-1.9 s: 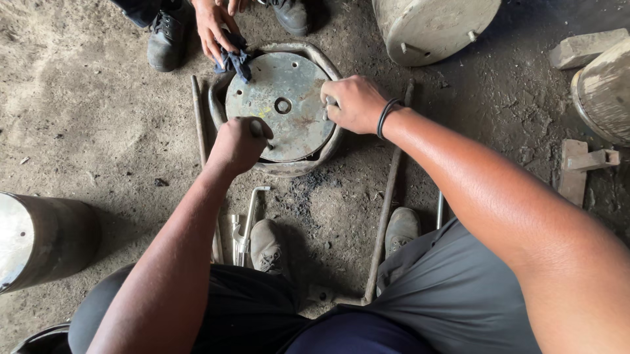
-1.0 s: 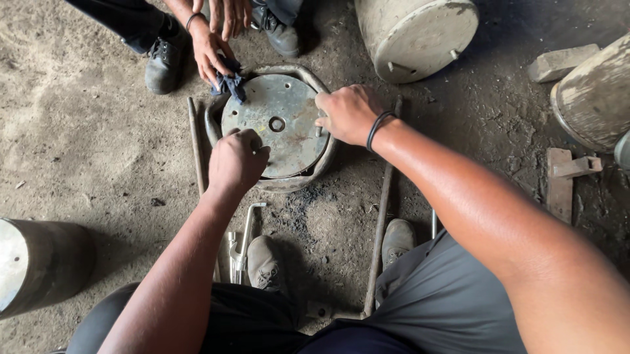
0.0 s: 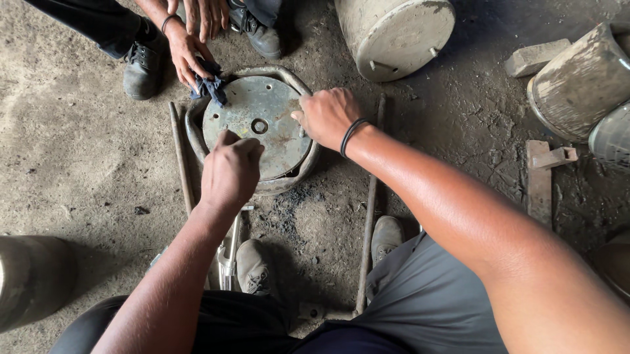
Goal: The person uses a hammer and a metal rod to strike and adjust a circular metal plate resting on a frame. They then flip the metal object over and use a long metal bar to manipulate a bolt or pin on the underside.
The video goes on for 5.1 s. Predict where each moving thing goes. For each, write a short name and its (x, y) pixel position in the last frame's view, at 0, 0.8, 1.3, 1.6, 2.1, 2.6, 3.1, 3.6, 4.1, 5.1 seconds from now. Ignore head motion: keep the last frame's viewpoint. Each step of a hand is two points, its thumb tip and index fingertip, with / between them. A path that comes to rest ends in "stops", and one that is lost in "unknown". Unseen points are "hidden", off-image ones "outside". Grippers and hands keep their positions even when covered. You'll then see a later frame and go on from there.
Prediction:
left hand: (259, 149)/(259, 146) (254, 151)/(246, 149) (258, 144)/(237, 151) (252, 148)/(245, 149) (256, 146)/(233, 153) (244, 153)/(242, 150) (237, 147)/(239, 152) (246, 147)/(232, 156) (252, 149)/(234, 157) (253, 151)/(238, 154)
right hand: (300, 110)/(314, 112) (299, 115)/(318, 120) (311, 111)/(315, 110) (310, 111)/(314, 110) (302, 115)/(318, 114) (304, 116)/(314, 109) (299, 109)/(313, 107) (306, 108)/(311, 105) (303, 107)/(310, 90) (305, 111)/(319, 109)

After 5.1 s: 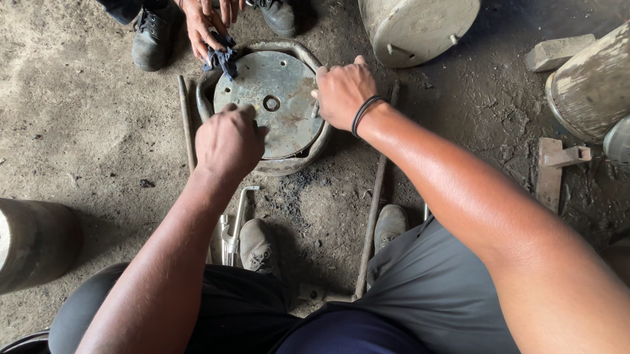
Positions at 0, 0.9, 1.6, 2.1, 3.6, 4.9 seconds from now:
left hand: (265, 129)/(249, 130) (253, 125)/(253, 125) (268, 122)/(241, 125) (263, 123)/(237, 128) (261, 125)/(237, 136) (271, 120)/(246, 130)

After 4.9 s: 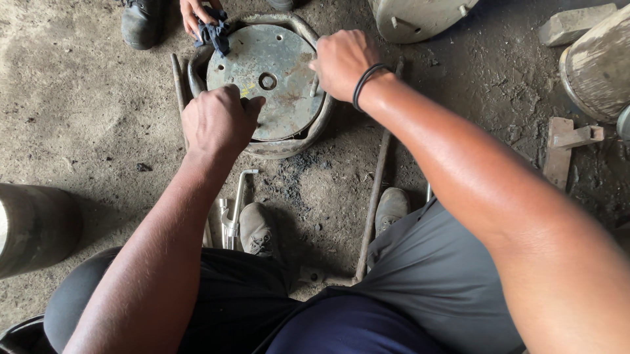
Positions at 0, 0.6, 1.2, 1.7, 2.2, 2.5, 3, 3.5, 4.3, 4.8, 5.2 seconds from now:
long steel bolt: (316, 82) (317, 79) (317, 76) (329, 68) (306, 82) (276, 82) (201, 53) (196, 38) hidden hidden hidden
left hand: (263, 102)/(237, 112) (254, 104)/(241, 105) (254, 106)/(245, 104) (256, 106)/(241, 112) (251, 105)/(242, 106) (252, 106)/(232, 122) (198, 53)/(187, 47) (207, 48)/(206, 54) (212, 58)/(205, 61) stops
right hand: (317, 65)/(337, 73) (327, 60)/(326, 51) (327, 56)/(322, 57) (331, 42)/(336, 35) (307, 57)/(309, 57) (277, 60)/(277, 52) (196, 21)/(198, 22) (192, 21)/(185, 19) (183, 27)/(191, 22) (186, 22)/(196, 26) (187, 13)/(199, 27)

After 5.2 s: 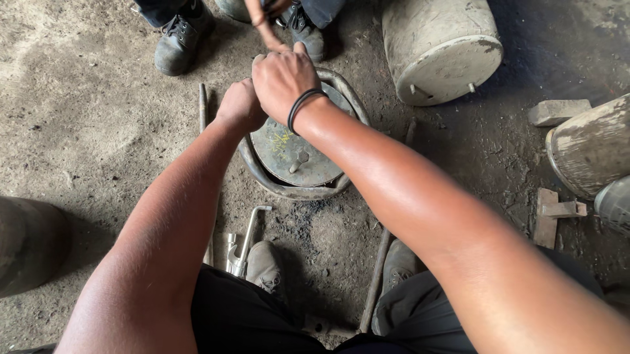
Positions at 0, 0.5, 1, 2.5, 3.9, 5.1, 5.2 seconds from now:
long steel bolt: hidden (273, 100) hidden (280, 97) (280, 90) (281, 99) (282, 97)
left hand: (266, 101)/(261, 103) (270, 77)/(267, 78) (274, 77)/(279, 74) (271, 60)/(262, 66) (286, 64)/(259, 81) (275, 67)/(273, 60) (294, 66)/(266, 66)
right hand: (267, 64)/(272, 76) (275, 79)/(289, 86) (290, 114)/(295, 126) (290, 105)/(295, 119) (292, 103)/(296, 112) (288, 106)/(295, 117) (290, 106)/(295, 118)

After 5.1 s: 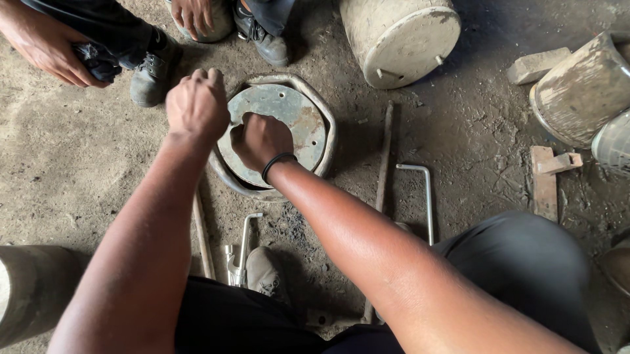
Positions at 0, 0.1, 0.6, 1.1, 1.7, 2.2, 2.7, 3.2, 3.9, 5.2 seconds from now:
left hand: (214, 90)/(210, 84) (232, 85)/(205, 91) (209, 91)/(203, 90) (224, 91)/(204, 104) (225, 93)/(204, 96) (213, 97)/(209, 103) (231, 92)/(207, 111) (231, 94)/(204, 101) (228, 94)/(205, 109) (208, 93)/(201, 97)

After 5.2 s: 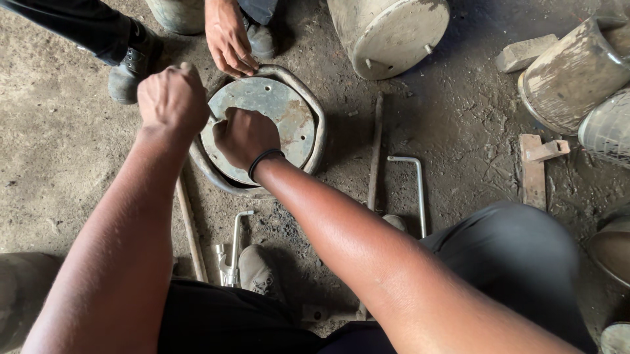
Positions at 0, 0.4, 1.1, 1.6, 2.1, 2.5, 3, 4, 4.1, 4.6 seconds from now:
left hand: (188, 86)/(181, 91) (202, 85)/(185, 102) (195, 89)/(193, 87) (189, 87)/(193, 84) (209, 88)/(196, 82) (200, 86)/(186, 89) (197, 94)/(193, 93) (216, 84)/(184, 95) (214, 85)/(187, 99) (214, 87)/(188, 104)

